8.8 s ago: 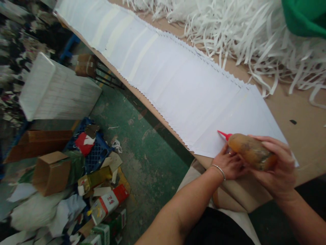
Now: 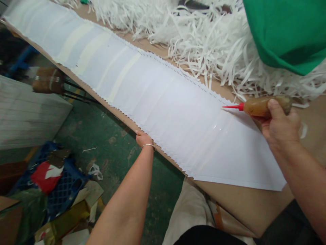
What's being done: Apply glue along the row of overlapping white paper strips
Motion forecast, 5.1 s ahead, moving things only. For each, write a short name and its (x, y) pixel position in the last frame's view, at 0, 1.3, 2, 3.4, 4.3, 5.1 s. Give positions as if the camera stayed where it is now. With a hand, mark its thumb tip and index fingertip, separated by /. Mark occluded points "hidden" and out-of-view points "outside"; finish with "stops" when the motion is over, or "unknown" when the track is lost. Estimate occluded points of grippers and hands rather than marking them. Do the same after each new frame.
amber glue bottle with red nozzle: (263, 107) (223, 150) (260, 117) hidden (253, 108) (236, 106)
right hand: (270, 102)/(276, 101) (225, 153)/(237, 145) (267, 113)/(274, 107) unknown

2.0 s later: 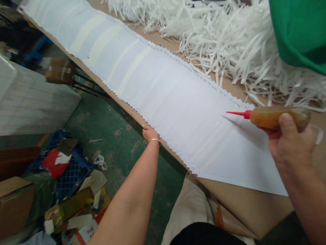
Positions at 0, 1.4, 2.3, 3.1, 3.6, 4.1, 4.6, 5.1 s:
amber glue bottle with red nozzle: (275, 118) hidden (268, 108) (250, 105) (229, 127) (208, 150) (261, 95) (250, 91)

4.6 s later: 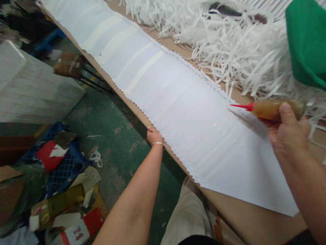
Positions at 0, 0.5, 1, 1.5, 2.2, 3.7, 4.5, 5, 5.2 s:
amber glue bottle with red nozzle: (274, 110) (261, 105) (245, 124) (217, 148) (262, 113) (216, 139) (265, 134) (256, 148) (259, 134)
left hand: (148, 127)/(155, 130) (148, 127)/(155, 130) (148, 127)/(155, 130) (148, 127)/(155, 130) (148, 127)/(155, 130) (148, 127)/(155, 130) (148, 128)/(154, 130) (136, 118)/(144, 122) unknown
right hand: (280, 108)/(289, 105) (266, 101)/(274, 99) (249, 121)/(255, 119) (216, 150)/(230, 143) (261, 115)/(278, 107) (216, 140)/(229, 134) (280, 133)/(278, 124) (273, 148)/(269, 143) (272, 132)/(272, 128)

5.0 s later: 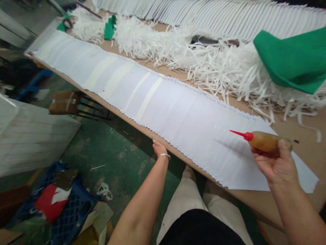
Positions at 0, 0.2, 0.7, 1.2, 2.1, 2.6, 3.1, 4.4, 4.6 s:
amber glue bottle with red nozzle: (267, 142) (266, 131) (250, 101) (246, 101) (230, 131) (219, 151) (249, 110) (222, 135) (219, 138)
right hand: (280, 141)/(275, 136) (275, 128)/(273, 125) (253, 96)/(258, 96) (248, 95)/(253, 96) unknown

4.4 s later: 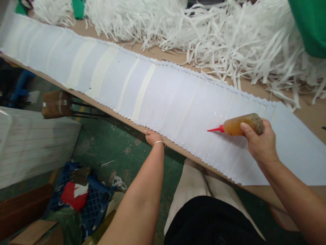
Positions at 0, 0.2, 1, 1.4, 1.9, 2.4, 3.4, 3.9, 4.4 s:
amber glue bottle with red nozzle: (237, 133) (233, 136) (266, 87) (253, 77) (240, 105) (226, 132) (250, 76) (242, 88) (226, 122)

